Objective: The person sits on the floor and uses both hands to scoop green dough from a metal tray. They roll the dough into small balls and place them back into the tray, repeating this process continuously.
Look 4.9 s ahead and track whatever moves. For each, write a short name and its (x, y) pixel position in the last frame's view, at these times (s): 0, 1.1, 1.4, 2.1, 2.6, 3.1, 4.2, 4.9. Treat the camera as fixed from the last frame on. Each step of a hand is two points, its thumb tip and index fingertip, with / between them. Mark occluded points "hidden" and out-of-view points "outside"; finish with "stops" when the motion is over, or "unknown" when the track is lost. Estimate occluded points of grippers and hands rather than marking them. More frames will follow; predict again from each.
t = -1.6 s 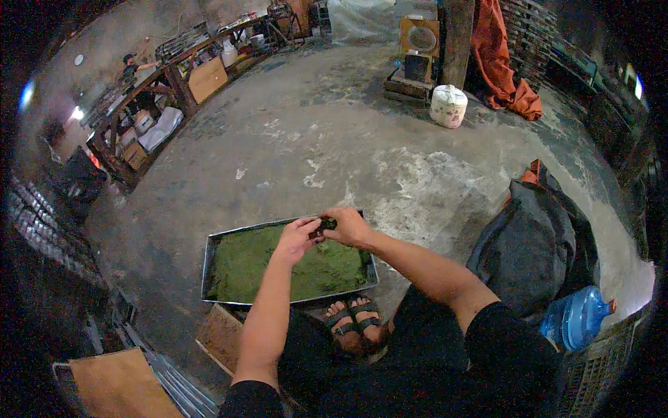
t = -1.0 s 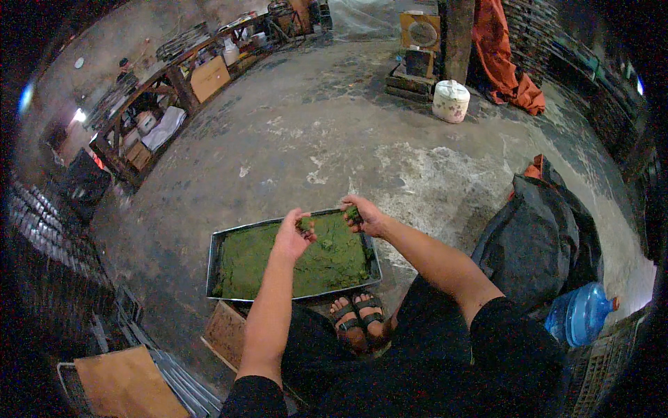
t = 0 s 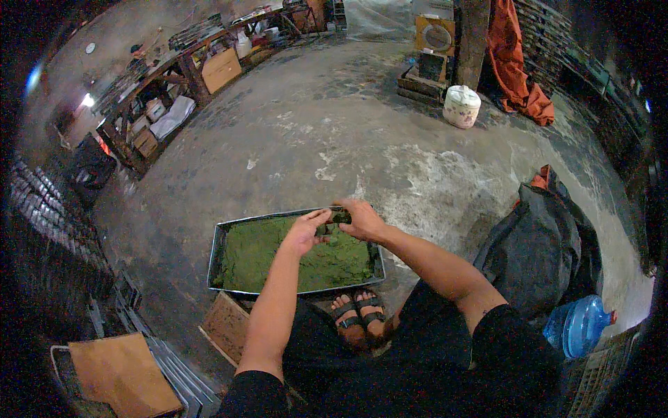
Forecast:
green dough lump: (322, 230) (323, 224) (311, 226) (300, 223) (303, 224) hidden (326, 226) (319, 219)
green dough lump: (340, 216) (340, 211) (360, 207) (359, 208) (355, 216) hidden (339, 219) (366, 208)
left hand: (329, 212)/(331, 212) (325, 209)/(330, 209) (308, 200)/(316, 216) (297, 205)/(307, 211) (299, 203)/(308, 211) (283, 200)/(287, 218) (328, 214)/(333, 210) (316, 197)/(317, 209)
right hand: (341, 224)/(338, 207) (342, 211)/(339, 207) (355, 192)/(357, 207) (352, 190)/(352, 206) (350, 195)/(347, 210) (346, 195)/(347, 208) (336, 227)/(338, 216) (358, 196)/(356, 202)

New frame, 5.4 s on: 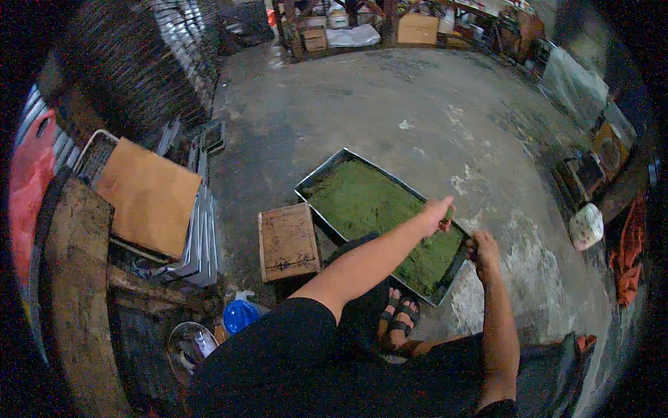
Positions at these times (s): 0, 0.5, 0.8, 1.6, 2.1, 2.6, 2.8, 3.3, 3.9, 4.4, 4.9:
green dough lump: (448, 214) (444, 213) (441, 212) (440, 212) (451, 237) (454, 240) (454, 238) hidden hidden (442, 210) (453, 240)
green dough lump: (472, 247) (486, 245) (494, 244) (496, 251) (465, 242) (472, 242) (474, 240) hidden hidden (488, 250) (465, 243)
left hand: (454, 196)/(453, 209) (451, 190)/(448, 207) (443, 190)/(447, 206) (448, 188)/(449, 203) (462, 227)/(463, 229) (468, 233)/(470, 232) (465, 228)/(465, 228) (454, 194)/(446, 214) (450, 190)/(444, 209) (447, 191)/(446, 204) (464, 234)/(468, 235)
right hand: (479, 227)/(473, 236) (493, 227)/(490, 248) (502, 231)/(495, 236) (507, 229)/(499, 243) (456, 246)/(465, 236) (467, 242)/(470, 235) (472, 238)/(471, 238) (500, 226)/(489, 248) (496, 231)/(491, 248) (501, 231)/(486, 242) (458, 250)/(471, 236)

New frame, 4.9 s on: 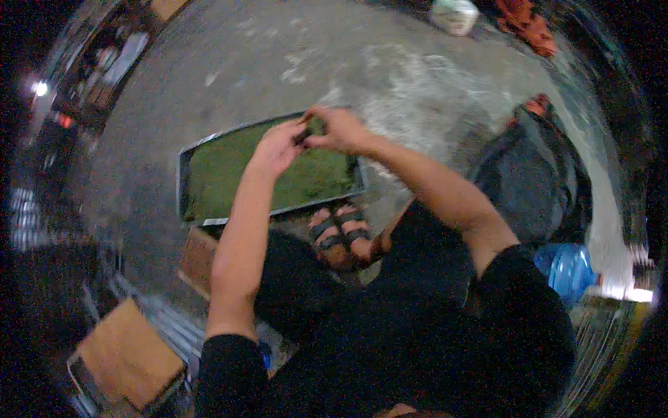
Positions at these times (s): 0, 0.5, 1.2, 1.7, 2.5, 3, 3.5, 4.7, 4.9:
green dough lump: (300, 138) (297, 140) (288, 139) hidden hidden (258, 134) (260, 138) (264, 131) (261, 131)
green dough lump: (310, 130) (311, 125) (301, 130) hidden hidden hidden (322, 123) (329, 134) (323, 131)
left hand: (302, 123)/(310, 119) (297, 124)/(302, 119) (291, 125)/(295, 123) (252, 104)/(264, 130) (243, 107)/(250, 132) (245, 107)/(261, 123) (248, 107)/(259, 130) (248, 107)/(259, 121) (256, 118)/(261, 117)
right hand: (309, 142)/(310, 118) (307, 128)/(306, 121) (301, 131)/(297, 118) (301, 104)/(315, 123) (305, 102)/(314, 126) (316, 100)/(322, 121) (312, 101)/(317, 125) (316, 116)/(330, 133) (311, 141)/(325, 151)

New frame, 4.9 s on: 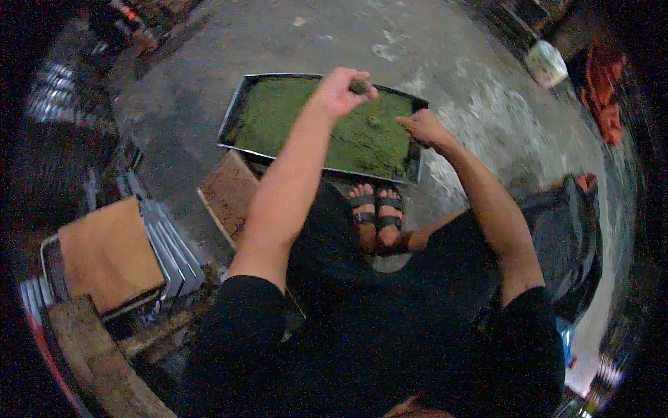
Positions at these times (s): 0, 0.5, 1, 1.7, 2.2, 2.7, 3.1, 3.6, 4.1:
green dough lump: (359, 87) (390, 104) (375, 93) (355, 78) (341, 86) (330, 93) hidden hidden hidden
green dough lump: (419, 116) (406, 98) (421, 104) (438, 108) (422, 89) (396, 115) (375, 137) hidden hidden
left hand: (361, 73)/(363, 74) (394, 93)/(394, 91) (415, 100)/(415, 99) (363, 67)/(366, 66) (349, 87)/(350, 89) (334, 80)/(334, 81) (336, 87)/(337, 87) (340, 89)/(339, 90) (342, 86)/(342, 91)
right hand: (401, 119)/(409, 134) (401, 106)/(400, 93) (414, 107)/(412, 92) (434, 82)/(436, 101) (418, 68)/(411, 81) (396, 102)/(393, 112) (377, 123)/(374, 131) (399, 174)/(390, 151) (402, 174)/(388, 150)

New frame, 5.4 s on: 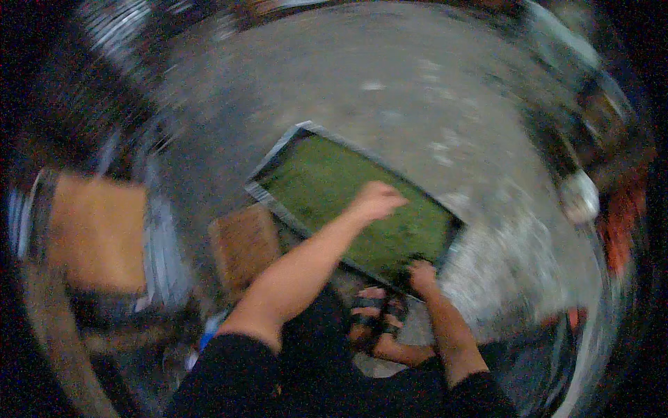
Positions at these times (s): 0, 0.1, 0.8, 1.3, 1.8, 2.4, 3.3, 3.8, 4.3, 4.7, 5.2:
green dough lump: hidden hidden hidden hidden (436, 237) (435, 232) (432, 223) (429, 237) (432, 234) (428, 234) (429, 230)
green dough lump: (413, 265) (413, 263) (430, 253) (448, 221) (454, 235) (445, 231) (452, 235) (455, 237) (457, 235) (457, 238) (464, 239)
left hand: (395, 200)/(389, 201) (389, 202)/(385, 202) (411, 215)/(403, 212) (442, 209)/(440, 219) (453, 223)/(451, 219) (435, 187)/(434, 204) (452, 202)/(444, 217) (448, 228)/(450, 227) (449, 223)/(450, 221) (445, 223)/(445, 223) (444, 218)/(443, 216)
right hand: (409, 275)/(404, 265) (407, 274)/(401, 265) (427, 244)/(434, 248) (441, 228)/(453, 205) (448, 243)/(462, 213) (447, 239)/(447, 219) (478, 217)/(470, 241) (452, 245)/(458, 226) (456, 234)/(456, 224) (452, 240)/(454, 227) (467, 225)/(460, 228)

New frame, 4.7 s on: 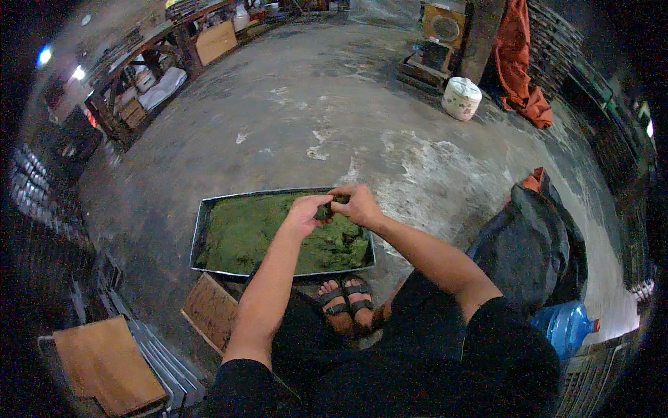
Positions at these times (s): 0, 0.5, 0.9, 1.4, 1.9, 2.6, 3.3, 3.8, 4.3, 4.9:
green dough lump: (323, 212) (319, 209) (302, 208) (322, 209) (314, 209) (303, 203) (291, 201) (296, 195) (286, 190) (286, 199)
left hand: (328, 196)/(331, 197) (322, 193)/(324, 192) (304, 177)/(305, 194) (324, 191)/(332, 193) (320, 190)/(321, 192) (297, 174)/(307, 191) (288, 178)/(295, 187) (286, 172)/(299, 179) (273, 174)/(288, 178) (276, 174)/(286, 187)
right hand: (336, 203)/(334, 194) (347, 186)/(344, 193) (354, 172)/(357, 196) (332, 210)/(336, 194) (341, 193)/(342, 195) (347, 182)/(346, 196) (348, 182)/(347, 196) (348, 181)/(352, 200) (345, 183)/(351, 202) (352, 183)/(358, 200)

